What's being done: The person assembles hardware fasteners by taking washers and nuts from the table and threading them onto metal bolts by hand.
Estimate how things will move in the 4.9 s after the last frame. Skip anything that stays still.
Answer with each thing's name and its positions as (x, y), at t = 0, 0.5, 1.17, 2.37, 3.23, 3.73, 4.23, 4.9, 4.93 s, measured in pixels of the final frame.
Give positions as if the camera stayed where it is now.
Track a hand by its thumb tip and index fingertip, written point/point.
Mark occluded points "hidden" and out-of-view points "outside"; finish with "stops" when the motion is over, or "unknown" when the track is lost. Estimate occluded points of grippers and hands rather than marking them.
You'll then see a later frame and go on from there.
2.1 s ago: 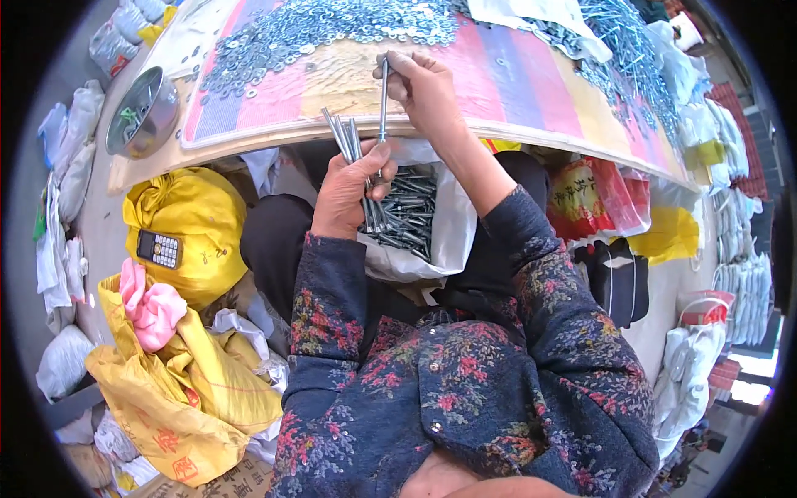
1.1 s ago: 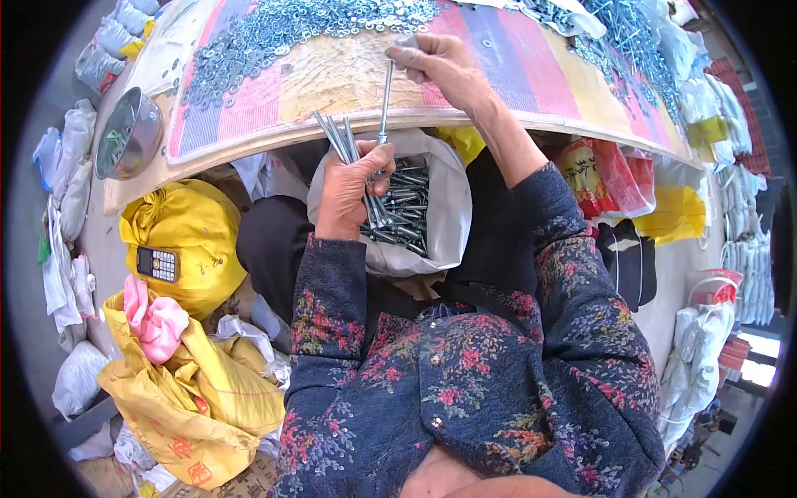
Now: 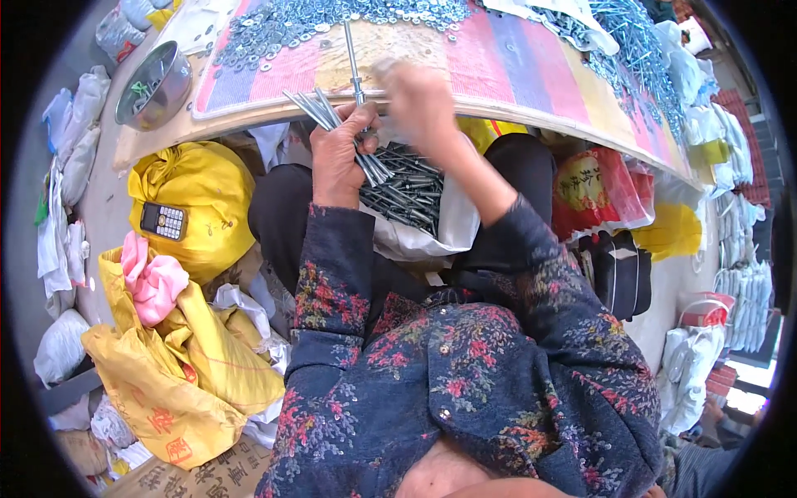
bunch of long metal bolts: (345, 133) (299, 125) (307, 126) (343, 142) (372, 162) (424, 176) (437, 142) (401, 127) (400, 129)
long metal bolt: (354, 68) (324, 78) hidden (355, 73) hidden hidden hidden hidden hidden
long metal bolt: hidden hidden hidden hidden hidden hidden (467, 106) (429, 86) (429, 85)
flat metal washer: (360, 98) (332, 102) hidden (360, 98) hidden hidden hidden hidden hidden
small metal nut: (356, 81) (328, 88) hidden (359, 91) hidden hidden hidden hidden hidden
left hand: (369, 108)/(369, 104) (330, 117)/(333, 110) (357, 121)/(350, 111) (361, 120)/(362, 117) (390, 152)/(400, 162) (451, 149)/(456, 159) (457, 118)/(467, 135) (425, 111)/(434, 128) (424, 110)/(432, 127)
right hand: (378, 85)/(383, 83) (309, 191)/(291, 171) (342, 98)/(344, 95) (353, 152)/(353, 147) (396, 127)/(396, 133) (434, 124)/(433, 135) (483, 61)/(474, 72) (492, 16)/(487, 17) (491, 19)/(485, 19)

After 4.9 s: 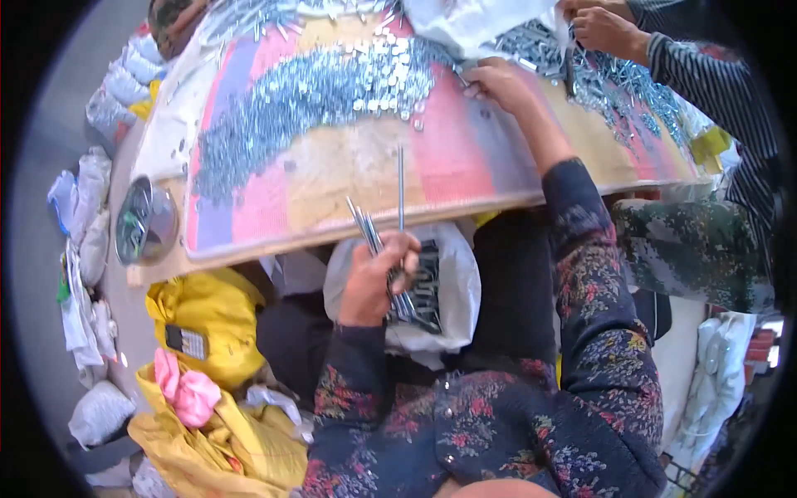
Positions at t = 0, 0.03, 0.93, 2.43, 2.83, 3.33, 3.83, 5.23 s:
bunch of long metal bolts: (380, 253) (379, 254) (358, 261) (371, 259) (383, 258) (401, 267) (381, 256) (315, 264)
long metal bolt: (401, 199) (401, 198) (378, 207) (409, 212) (421, 201) (439, 204) (401, 200) (313, 209)
short metal sleeve: (462, 80) (463, 82) (431, 103) (441, 144) (430, 179) (424, 242) (404, 236) hidden
flat metal washer: hidden hidden hidden hidden hidden hidden (479, 92) (323, 227)
left hand: (401, 231)/(414, 244) (400, 230)/(412, 243) (384, 242)/(394, 256) (396, 253)/(405, 264) (412, 243)/(417, 249) (410, 234)/(433, 230) (407, 237)/(418, 229) (331, 234)/(339, 228)
right hand: (463, 72)/(459, 72) (462, 79)/(457, 77) (426, 117)/(427, 116) (433, 143)/(429, 139) (426, 187)/(416, 179) (446, 204)/(435, 188) (468, 99)/(473, 105) (331, 124)/(338, 119)

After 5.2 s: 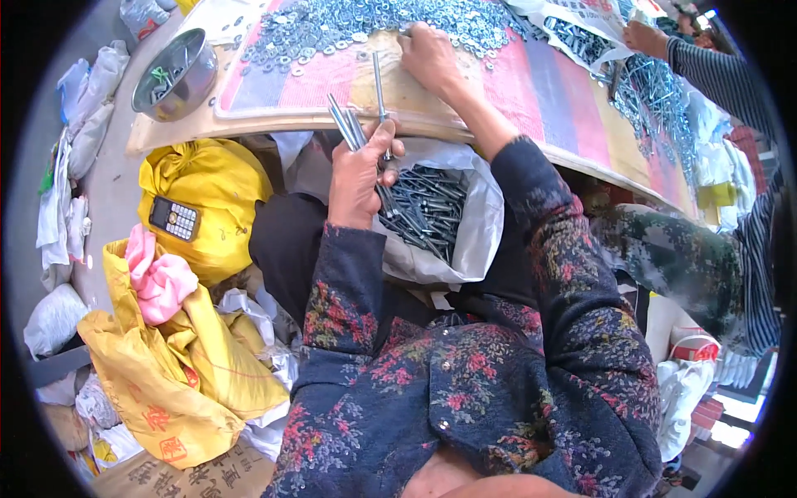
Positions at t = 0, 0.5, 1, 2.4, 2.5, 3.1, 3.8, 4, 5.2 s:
bunch of long metal bolts: (361, 152) (375, 147) (399, 153) (402, 153) (402, 153) (401, 158) (381, 148) (361, 126) (429, 168)
long metal bolt: (380, 97) (397, 92) (430, 102) (442, 110) (441, 110) (428, 83) (399, 79) (391, 78) hidden
flat metal washer: (384, 117) (399, 114) (426, 130) (434, 135) (434, 136) (425, 119) (402, 112) (396, 110) hidden
small metal nut: hidden hidden hidden (456, 67) (454, 66) (426, 102) (402, 102) (393, 99) hidden
left hand: (392, 124)/(396, 125) (407, 119)/(411, 122) (444, 137)/(444, 136) (439, 144)/(436, 146) (438, 145)/(435, 147) (434, 132)/(434, 130) (408, 123)/(407, 121) (406, 122)/(409, 126) (452, 149)/(460, 162)
right hand: (407, 40)/(412, 40) (400, 48)/(411, 41) (442, 67)/(437, 66) (468, 60)/(465, 67) (461, 61)/(456, 69) (472, 71)/(474, 81) (402, 120)/(402, 103) (368, 210)/(353, 188) (480, 73)/(473, 93)

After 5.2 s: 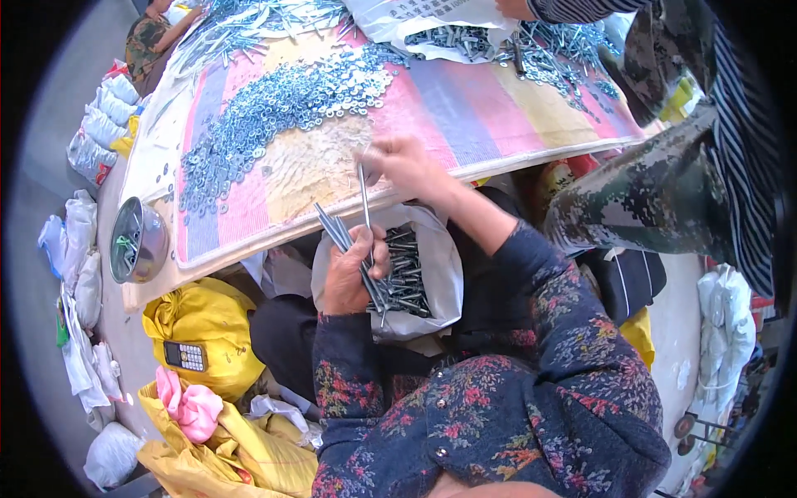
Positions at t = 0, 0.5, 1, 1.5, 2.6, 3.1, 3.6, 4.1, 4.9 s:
bunch of long metal bolts: (352, 254) (333, 253) (343, 255) (314, 249) (312, 264) (310, 255) (311, 259) (289, 256) (334, 265)
long metal bolt: (366, 209) (323, 206) (354, 196) (333, 202) (313, 210) (315, 205) (316, 206) (286, 209) (334, 202)
short metal sleeve: hidden (407, 72) (366, 130) (332, 188) (332, 257) (334, 253) (334, 257) hidden hidden
flat metal washer: hidden hidden hidden hidden (299, 167) (297, 160) (303, 164) (297, 229) (340, 227)
left hand: (364, 229)/(378, 234) (327, 222)/(347, 215) (360, 229)/(374, 233) (342, 233)/(350, 235) (326, 238)/(337, 234) (326, 230)/(338, 227) (332, 236)/(342, 233) (306, 232)/(313, 228) (342, 235)/(354, 237)
right hand: (361, 142)/(367, 161) (408, 74)/(417, 68) (376, 123)/(368, 124) (321, 177)/(327, 177) (298, 159)/(305, 166) (299, 151)/(302, 161) (308, 158)/(310, 166) (296, 130)/(304, 123) (324, 152)/(328, 166)

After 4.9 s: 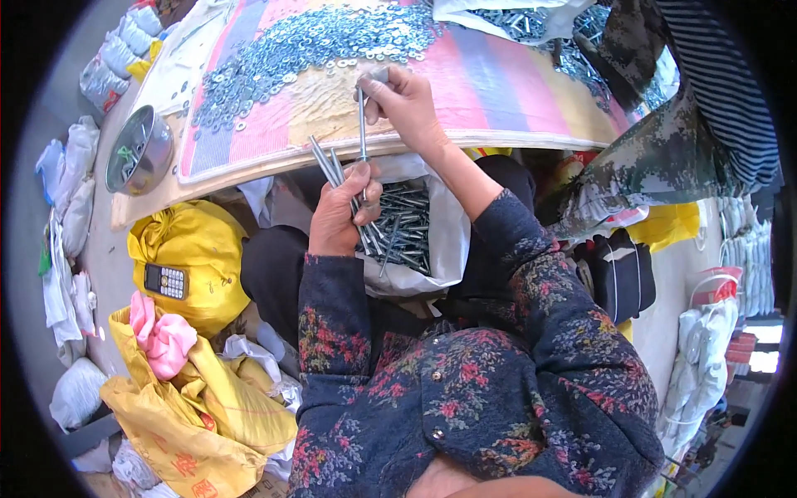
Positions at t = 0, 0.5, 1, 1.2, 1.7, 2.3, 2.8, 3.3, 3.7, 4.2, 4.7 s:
bunch of long metal bolts: (349, 197) (348, 180) (350, 182) (347, 178) (356, 194) (321, 184) (318, 197) (283, 181) (308, 186) (320, 181) (308, 181)
long metal bolt: (362, 132) (372, 122) (373, 130) (378, 129) (383, 128) (337, 119) (320, 127) (297, 122) (325, 125) (347, 122) hidden
flat metal washer: (364, 159) (372, 154) (374, 159) (376, 161) (381, 164) (342, 152) (331, 158) (331, 158) (331, 157) hidden hidden
small metal nut: hidden hidden hidden hidden (386, 81) (339, 133) (326, 145) (328, 146) (329, 146) hidden hidden
left hand: (364, 167)/(375, 172) (379, 160)/(378, 164) (379, 165)/(378, 170) (383, 167)/(382, 171) (381, 170)/(386, 173) (354, 160)/(351, 159) (335, 170)/(335, 164) (308, 172)/(317, 169) (328, 167)/(330, 162) (356, 165)/(355, 169) (351, 179)/(354, 180)
right hand: (364, 80)/(365, 95) (438, 43)/(443, 41) (435, 42)/(437, 45) (405, 79)/(407, 89) (390, 82)/(394, 93) (360, 117)/(367, 119) (342, 156)/(339, 137) (328, 188)/(325, 179) (335, 165)/(333, 162) (346, 151)/(343, 151) (332, 158)/(341, 163)

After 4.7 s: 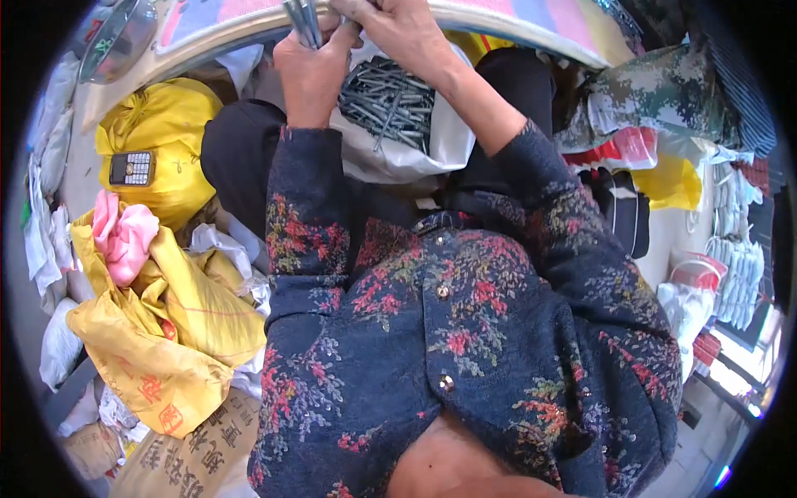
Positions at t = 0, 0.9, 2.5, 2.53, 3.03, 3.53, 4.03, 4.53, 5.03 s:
bunch of long metal bolts: (308, 27) (298, 53) (377, 37) (383, 30) (378, 16) (362, 31) (273, 35) (286, 41) (290, 39)
short metal sleeve: hidden hidden hidden hidden outside outside outside (303, 17) (310, 21)
left hand: (358, 28)/(360, 31) (316, 36)/(322, 26) (407, 27)/(413, 42) (412, 20)/(417, 36) (410, 10)/(423, 17) (392, 29)/(400, 38) (311, 20)/(312, 15) (290, 3)/(307, 1) (306, 6)/(318, 4)
right hand: (341, 1)/(349, 12) (371, 91)/(375, 84) outside outside outside outside outside outside outside

